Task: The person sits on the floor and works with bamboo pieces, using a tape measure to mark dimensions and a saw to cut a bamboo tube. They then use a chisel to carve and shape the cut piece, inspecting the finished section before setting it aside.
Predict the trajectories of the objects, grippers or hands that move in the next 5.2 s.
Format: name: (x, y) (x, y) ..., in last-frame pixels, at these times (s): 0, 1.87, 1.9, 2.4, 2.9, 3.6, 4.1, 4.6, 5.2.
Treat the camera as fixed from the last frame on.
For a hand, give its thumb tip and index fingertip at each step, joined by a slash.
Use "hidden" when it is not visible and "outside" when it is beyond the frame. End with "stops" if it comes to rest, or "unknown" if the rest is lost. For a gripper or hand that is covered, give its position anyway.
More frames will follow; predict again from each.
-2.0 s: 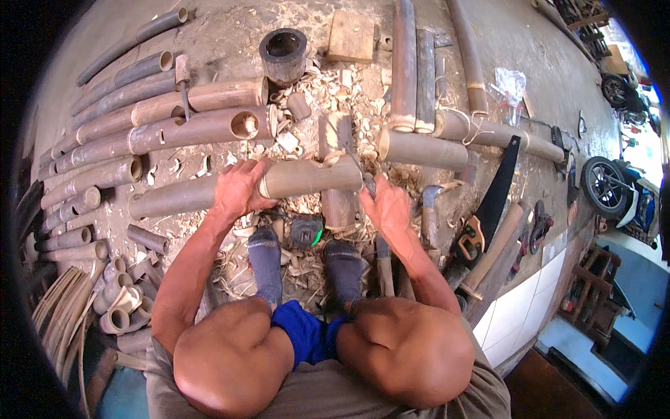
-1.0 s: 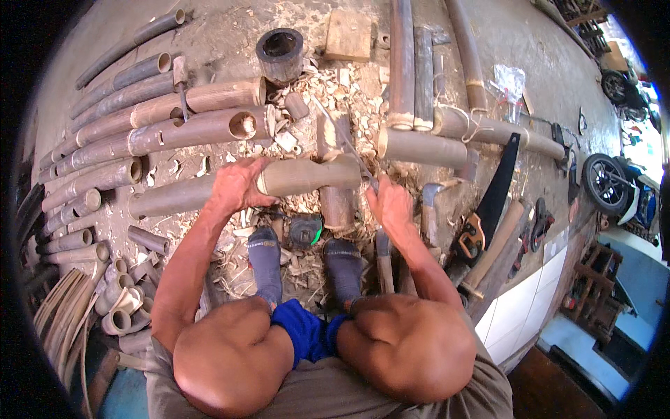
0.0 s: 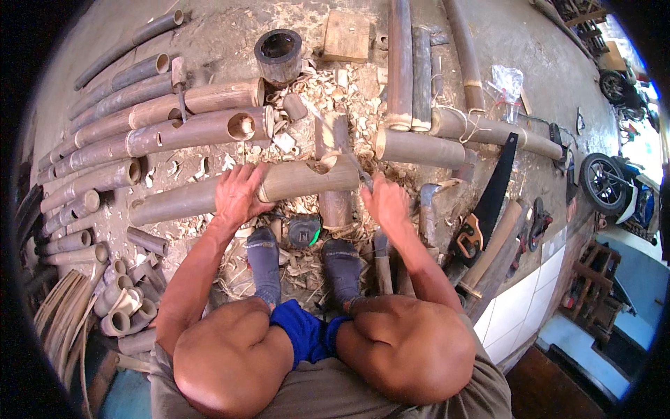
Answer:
machete: (351, 155) (375, 169) (368, 171) (328, 146) (349, 164) (352, 164) (324, 147) (319, 142) (305, 149)
right hand: (362, 191)/(372, 183) (379, 192)/(387, 189) (372, 191)/(381, 188) (361, 189)/(372, 184) (364, 187)/(374, 180) (363, 190)/(374, 181) (360, 186)/(369, 177) stops

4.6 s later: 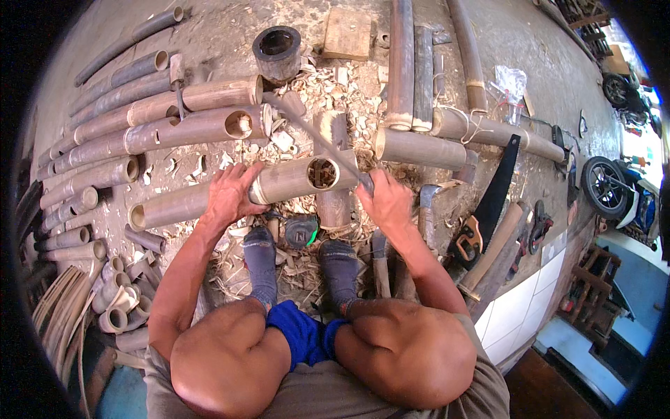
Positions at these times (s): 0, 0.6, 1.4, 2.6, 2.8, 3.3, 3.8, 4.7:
machete: (320, 140) (306, 148) (321, 146) (363, 153) (298, 149) (366, 154) (338, 138) (298, 144)
right hand: (363, 186)/(374, 179) (360, 186)/(370, 181) (360, 185)/(372, 176) (371, 185)/(380, 179) (356, 187)/(366, 180) (378, 186)/(388, 185) (367, 185)/(376, 178) (353, 188)/(366, 179)

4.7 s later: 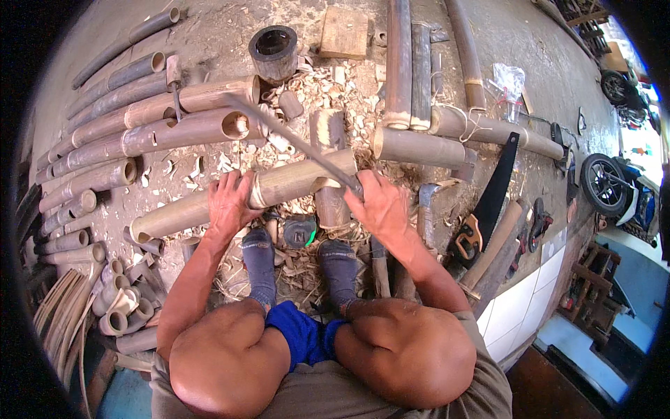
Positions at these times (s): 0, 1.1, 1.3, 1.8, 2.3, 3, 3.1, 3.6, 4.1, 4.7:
machete: (299, 144) (294, 147) (371, 160) (312, 151) (344, 139) (349, 142) (337, 151) (312, 151) (377, 172) (343, 143)
right hand: (354, 189)/(367, 179) (351, 187)/(365, 179) (380, 186)/(391, 183) (362, 193)/(374, 181) (368, 187)/(380, 179) (373, 186)/(382, 179) (366, 185)/(376, 178) (365, 185)/(377, 177) (380, 194)/(390, 192) (369, 186)/(379, 180)

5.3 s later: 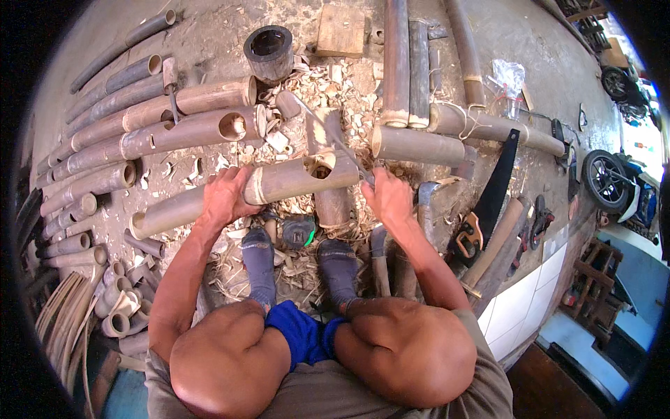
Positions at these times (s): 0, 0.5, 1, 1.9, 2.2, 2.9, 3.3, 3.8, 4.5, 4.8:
machete: (337, 141) (322, 134) (315, 133) (368, 171) (321, 135) (306, 146) (317, 139) (331, 135) (366, 155) (371, 162)
right hand: (365, 184)/(374, 174) (363, 183)/(373, 175) (360, 181)/(372, 174) (373, 190)/(381, 188) (361, 186)/(372, 179) (357, 186)/(367, 177) (359, 184)/(369, 176) (361, 182)/(373, 173) (371, 181)/(382, 175) (376, 181)/(386, 175)

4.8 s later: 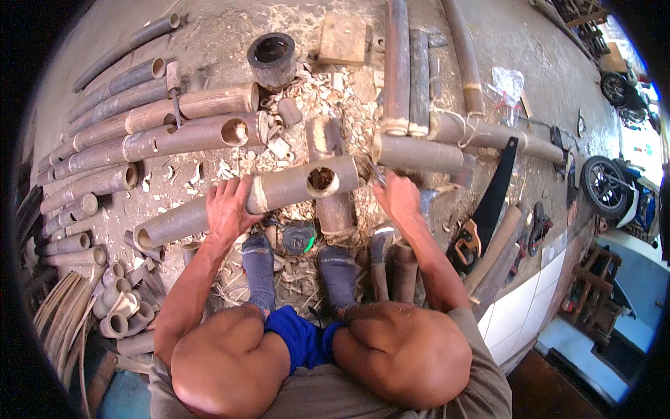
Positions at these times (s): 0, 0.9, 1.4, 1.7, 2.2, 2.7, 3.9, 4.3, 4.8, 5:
bamboo tube with round holes at both ends: (250, 196) (250, 196) (248, 197) (249, 195) (248, 198) (250, 194) (236, 206) (241, 187) (313, 89) (319, 110)
machete: (372, 169) (366, 169) (365, 173) (328, 138) (305, 148) (368, 170) (378, 162) (370, 189) (380, 222) (380, 222)
left hand: (258, 216)/(248, 176) (259, 217)/(251, 176) (256, 218)/(250, 176) (257, 218)/(250, 178) (256, 219)/(249, 177) (257, 218)/(250, 178) (253, 223)/(242, 182) (229, 218)/(214, 176) (277, 119)/(292, 102) (295, 101)/(332, 116)
right hand: (376, 188)/(386, 182) (371, 188)/(381, 182) (370, 188)/(380, 183) (360, 188)/(370, 184) (356, 186)/(367, 177) (372, 188)/(383, 184) (384, 207)/(390, 209) (380, 227)/(393, 217) (291, 256)/(296, 205) (306, 251)/(315, 211)

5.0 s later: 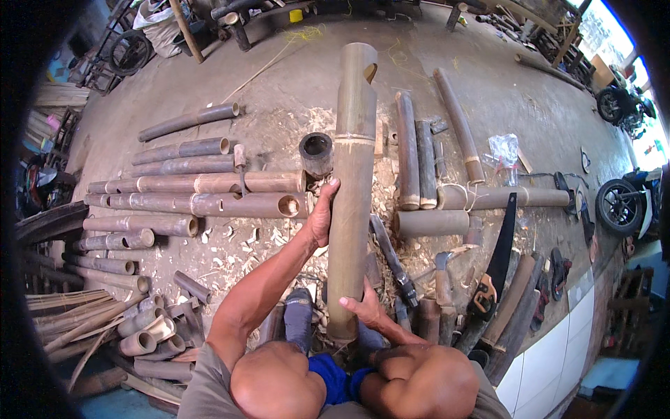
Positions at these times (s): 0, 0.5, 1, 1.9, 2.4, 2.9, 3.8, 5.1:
bamboo tube with round holes at both ends: (352, 189) (379, 204) (382, 201) (390, 192) (390, 192) (390, 168) (395, 216) (389, 250)
left hand: (336, 179)/(361, 193) (382, 244)/(374, 240) (370, 232)/(374, 240) (201, 305)/(217, 283) unknown
right hand: (341, 299)/(350, 272) (365, 269)/(380, 253) (375, 275)/(371, 271) (434, 293)/(427, 287) (534, 339)/(531, 293) (383, 241)/(409, 234) (394, 278)/(402, 264) (383, 343)/(414, 304)

